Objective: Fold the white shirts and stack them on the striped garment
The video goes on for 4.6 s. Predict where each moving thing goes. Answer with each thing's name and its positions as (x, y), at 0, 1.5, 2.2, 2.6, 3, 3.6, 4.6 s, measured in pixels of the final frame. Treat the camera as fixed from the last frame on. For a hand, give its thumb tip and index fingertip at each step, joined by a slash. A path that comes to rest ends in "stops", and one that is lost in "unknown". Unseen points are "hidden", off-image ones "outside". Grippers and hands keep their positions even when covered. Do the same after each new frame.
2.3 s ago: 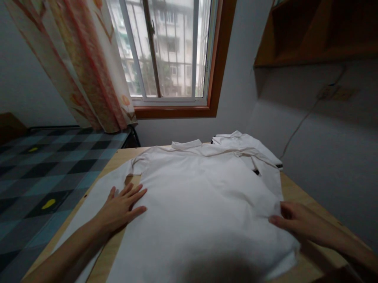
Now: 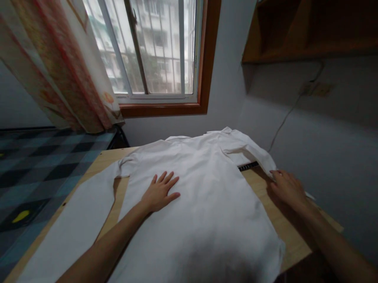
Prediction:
white long-sleeved shirt: (195, 200) hidden (189, 205) (187, 203) (189, 205) (190, 203) (187, 199)
right hand: (272, 181)/(269, 173) (209, 222)/(202, 204) unknown

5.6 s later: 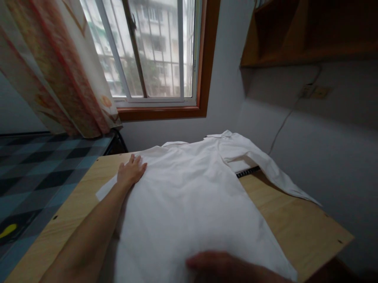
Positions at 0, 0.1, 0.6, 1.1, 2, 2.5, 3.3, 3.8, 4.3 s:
white long-sleeved shirt: (186, 204) (185, 205) (186, 208) (188, 209) (190, 213) (185, 210) (184, 205) (183, 204) (182, 201)
left hand: (145, 163)/(140, 157) (147, 163)/(140, 161) (158, 182)/(157, 178) (157, 181)/(157, 180) (189, 211)/(185, 210) outside/(168, 241) (151, 240)/(157, 221) outside/(143, 264) outside/(132, 265)
right hand: outside/(189, 262) (238, 203)/(221, 192) (270, 158)/(268, 155) (270, 141)/(269, 132) (222, 165)/(214, 158) (211, 143)/(209, 144) (213, 148)/(209, 143) (212, 143)/(207, 144) (209, 143)/(204, 144)

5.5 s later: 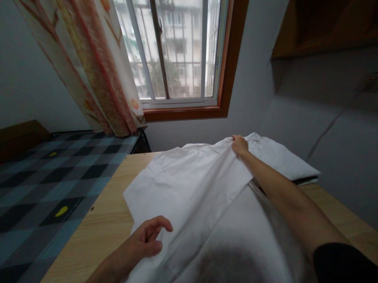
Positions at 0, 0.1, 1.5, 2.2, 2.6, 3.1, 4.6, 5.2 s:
white long-sleeved shirt: (205, 204) (205, 204) (205, 211) (203, 206) (200, 202) (202, 208) (193, 210) (193, 209)
right hand: (235, 141)/(230, 139) (235, 139)/(231, 137) (231, 149)/(235, 145) (220, 151)/(219, 145) (208, 158)/(218, 151) (198, 168)/(204, 159) (210, 162)/(215, 154) (209, 163)/(213, 155)

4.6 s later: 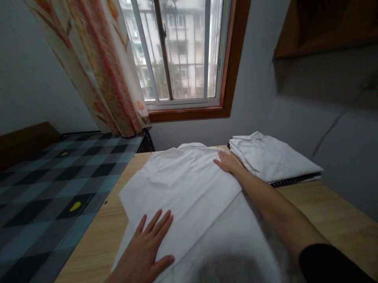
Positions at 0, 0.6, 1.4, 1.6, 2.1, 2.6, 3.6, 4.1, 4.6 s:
white long-sleeved shirt: (198, 206) (198, 205) (200, 216) (200, 217) (203, 218) (205, 222) (199, 200) (199, 204) (203, 214)
left hand: (171, 259)/(174, 219) (171, 263)/(174, 220) outside/(190, 248) (167, 276)/(189, 244) (165, 274)/(185, 258) outside (199, 267)/(204, 227) (200, 270)/(204, 225) (201, 251)/(202, 216)
right hand: (214, 160)/(218, 152) (213, 162)/(217, 154) (238, 197)/(228, 193) (240, 189)/(237, 190) (252, 181)/(249, 183) (256, 183)/(254, 185) (220, 158)/(228, 151) (218, 152)/(222, 148) (208, 199)/(207, 182)

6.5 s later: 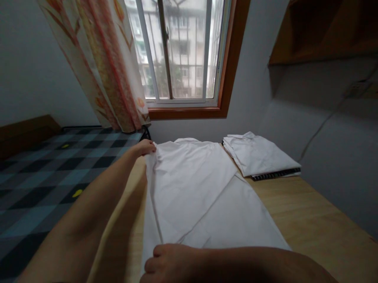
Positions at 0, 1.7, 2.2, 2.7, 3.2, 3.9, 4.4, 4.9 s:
white long-sleeved shirt: (201, 201) (209, 201) (205, 197) stops
left hand: (155, 152)/(155, 151) (178, 175)/(177, 165) (179, 179)/(179, 166) (181, 167)/(175, 158) (181, 152)/(173, 146) (179, 148)/(172, 141) (186, 180)/(182, 167) (187, 179)/(183, 166)

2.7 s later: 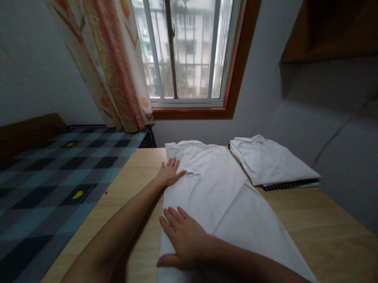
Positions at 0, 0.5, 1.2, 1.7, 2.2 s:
left hand: (185, 171)/(179, 160) (185, 154)/(177, 147) (184, 150)/(176, 143) (190, 185)/(186, 171) (192, 185)/(187, 170)
right hand: (157, 266)/(160, 218) (160, 250)/(160, 217) (159, 259)/(161, 215) outside/(157, 231) unknown

